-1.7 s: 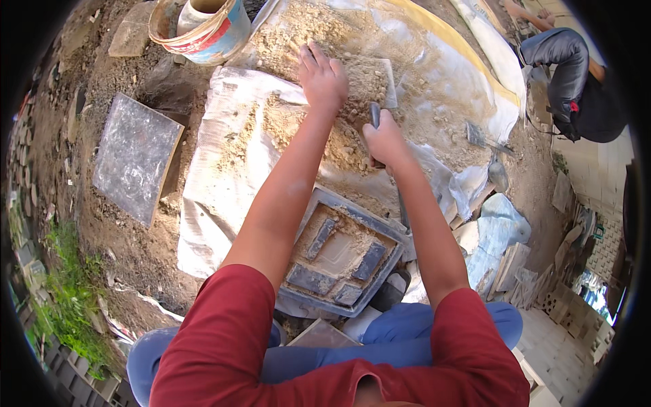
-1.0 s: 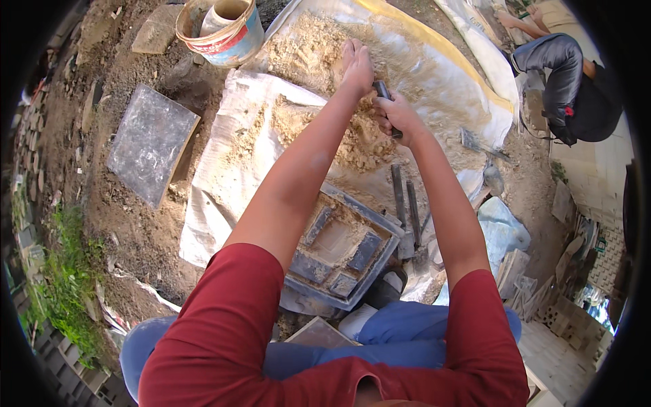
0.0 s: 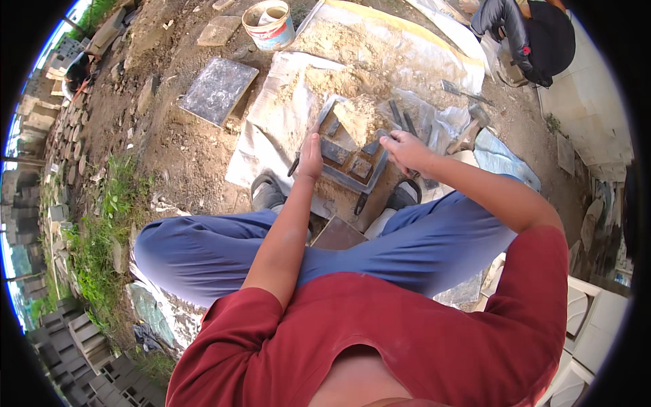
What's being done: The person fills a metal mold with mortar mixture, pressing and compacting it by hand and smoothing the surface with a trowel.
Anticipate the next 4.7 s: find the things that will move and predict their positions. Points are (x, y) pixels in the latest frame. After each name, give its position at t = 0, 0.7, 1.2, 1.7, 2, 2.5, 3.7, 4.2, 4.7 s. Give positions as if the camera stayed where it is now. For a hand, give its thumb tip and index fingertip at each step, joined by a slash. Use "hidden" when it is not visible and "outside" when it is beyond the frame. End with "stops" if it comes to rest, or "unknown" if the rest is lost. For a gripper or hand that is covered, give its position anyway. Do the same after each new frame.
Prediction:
square-bladed trowel with dark handle: (364, 124) (395, 105) (394, 107) (384, 93) (375, 78) (399, 77) (419, 85) (386, 47) (368, 31)
left hand: (312, 132)/(316, 121) (364, 126)/(344, 107) (372, 130)/(369, 108) (330, 143)/(318, 123) (349, 137)/(344, 115) (351, 121)/(349, 117) (365, 115)/(364, 102) (336, 59)/(331, 57) (343, 32)/(331, 28)
right hand: (381, 138)/(387, 149) (405, 139)/(413, 130) (402, 131)/(410, 125) (393, 110)/(405, 117) (377, 90)/(394, 96) (405, 91)/(417, 96) (429, 91)/(440, 98) (391, 60)/(397, 61) (363, 45)/(370, 47)

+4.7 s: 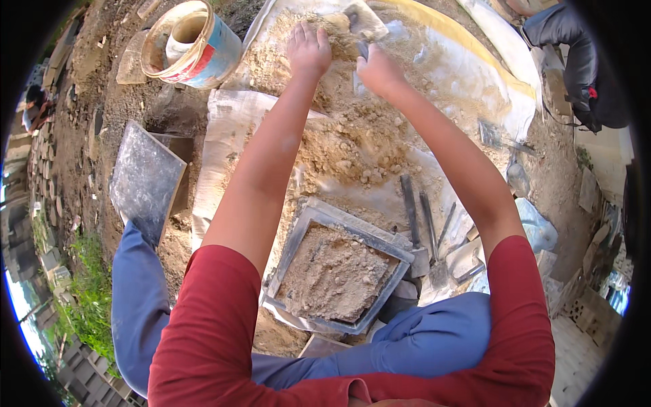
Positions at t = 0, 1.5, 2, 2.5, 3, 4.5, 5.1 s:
square-bladed trowel with dark handle: (362, 28) (355, 306) (361, 311) (426, 241) (437, 238) (427, 236) (419, 230)
left hand: (317, 30)/(298, 22) (298, 303)/(282, 262) (313, 299)/(296, 261) (374, 305)/(370, 279) (388, 281)/(391, 254) (362, 322)/(363, 295) (321, 270)/(313, 239)
right hand: (354, 59)/(366, 57) (394, 315)/(396, 297) (401, 317)/(403, 303) (430, 281)/(440, 259) (428, 276)/(432, 262) (424, 272)/(427, 256) (422, 265)/(422, 256)

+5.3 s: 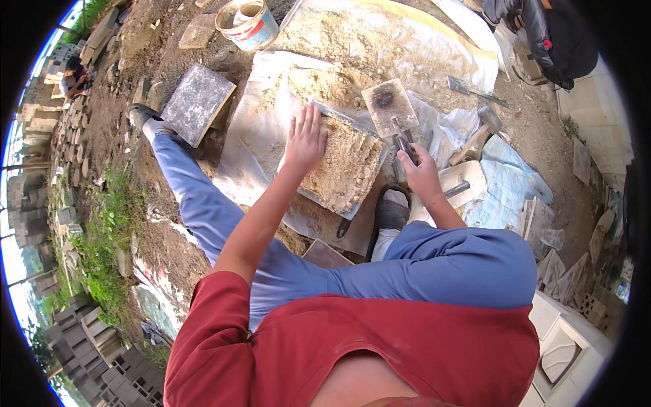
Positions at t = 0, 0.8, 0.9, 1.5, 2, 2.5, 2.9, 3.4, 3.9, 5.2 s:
square-bladed trowel with dark handle: (393, 115) (407, 88) (409, 80) (391, 65) (433, 64) stops
white woven sack: (297, 124) (297, 124) (297, 124) (297, 124) (329, 125) (331, 121) (332, 120) (330, 122) (327, 123) (320, 128)
left hand: (328, 133)/(319, 109) (349, 91)/(332, 70) (355, 82)/(338, 60) (338, 61)/(319, 53) (329, 61)/(319, 58) (316, 70)/(316, 67) (309, 78)/(310, 75) (304, 90)/(308, 88) (306, 92)/(308, 89) (293, 79)/(292, 78)
right hand: (401, 154)/(402, 153) (412, 114)/(419, 109) (410, 105)/(417, 100) (403, 87)/(406, 84) (433, 87)/(440, 84) (392, 95)/(394, 92) (391, 103)/(392, 101) (389, 112)/(390, 109) (344, 82)/(335, 69) (323, 73)/(307, 67)

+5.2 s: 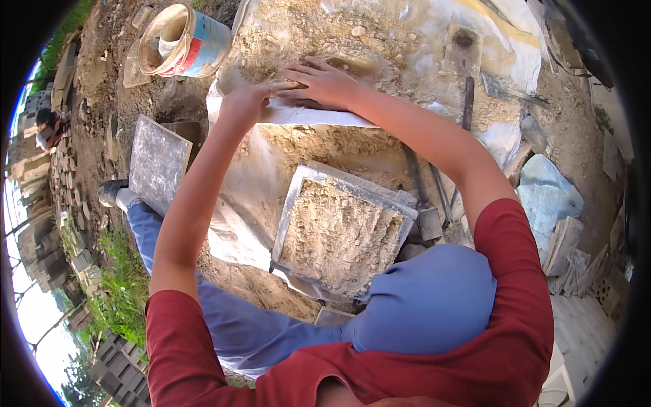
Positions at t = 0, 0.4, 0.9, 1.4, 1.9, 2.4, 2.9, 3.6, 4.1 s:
square-bladed trowel with dark handle: (465, 58) (465, 58) (465, 58) (465, 59) (431, 58) (375, 60) (373, 41) (388, 205) (352, 252)
white woven sack: (317, 160) (310, 162) (322, 157) (274, 181) stops
left hand: (266, 105)/(265, 103) (273, 103)/(269, 100) (301, 103)/(305, 92) (330, 75)/(307, 29) (340, 44)/(304, 20) (346, 27)/(324, 18) (348, 28)/(343, 11) (256, 253)/(273, 218) (277, 255)/(267, 222)
right hand: (306, 89)/(281, 86) (338, 89)/(319, 78) (388, 61)/(377, 46) (460, 87)/(472, 86) (415, 96)/(432, 85) (368, 90)/(374, 88) (374, 71)/(373, 73) (451, 221)/(452, 232) (396, 267)/(399, 252)

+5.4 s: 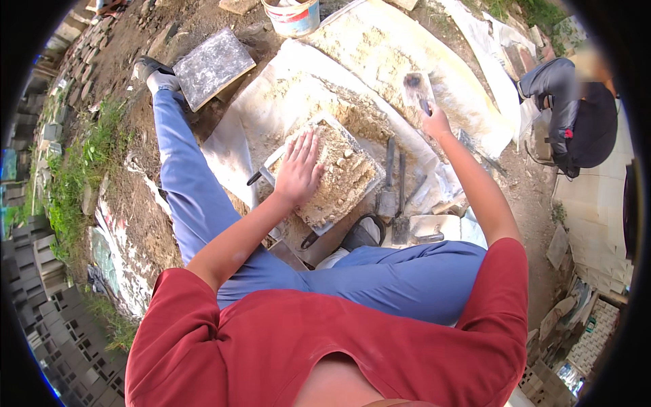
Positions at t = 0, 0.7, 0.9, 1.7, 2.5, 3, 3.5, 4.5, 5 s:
left hand: (322, 165)/(314, 138) (343, 174)/(330, 139) (340, 172)/(331, 141) (322, 145)/(322, 119) (317, 173)/(317, 143) (318, 172)/(318, 143) (323, 170)/(320, 141) (310, 183)/(309, 156) (315, 179)/(317, 168)
right hand: (419, 112)/(424, 107) (356, 163)/(344, 151) (359, 163)/(348, 156) (344, 165)/(344, 156) (344, 166)/(350, 161) (359, 156)/(360, 150) (353, 155)/(363, 152) (351, 188)/(338, 159) (349, 177)/(345, 172)

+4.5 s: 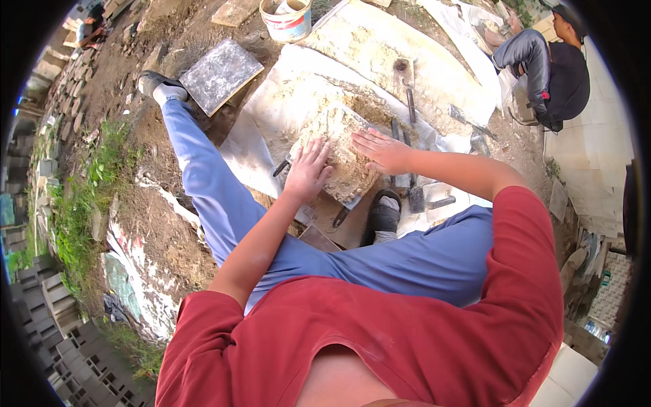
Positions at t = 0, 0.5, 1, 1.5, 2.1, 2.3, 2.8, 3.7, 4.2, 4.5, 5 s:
left hand: (330, 167)/(326, 143) (335, 162)/(335, 152) (331, 153)/(330, 141) (329, 155)/(323, 135) (329, 152)/(322, 137) (356, 158)/(349, 133) (377, 162)/(373, 136) (314, 145)/(305, 123) (342, 124)/(331, 102) (359, 166)/(350, 140) (352, 132)/(349, 109)
right hand: (367, 166)/(352, 142) (364, 155)/(359, 152) (360, 157)/(353, 151) (360, 147)/(354, 136) (377, 120)/(382, 121) (391, 127)/(398, 124) (387, 142)/(396, 135) (386, 146)/(394, 136) (383, 145)/(391, 137) (388, 143)/(394, 135) (397, 132)/(405, 142)

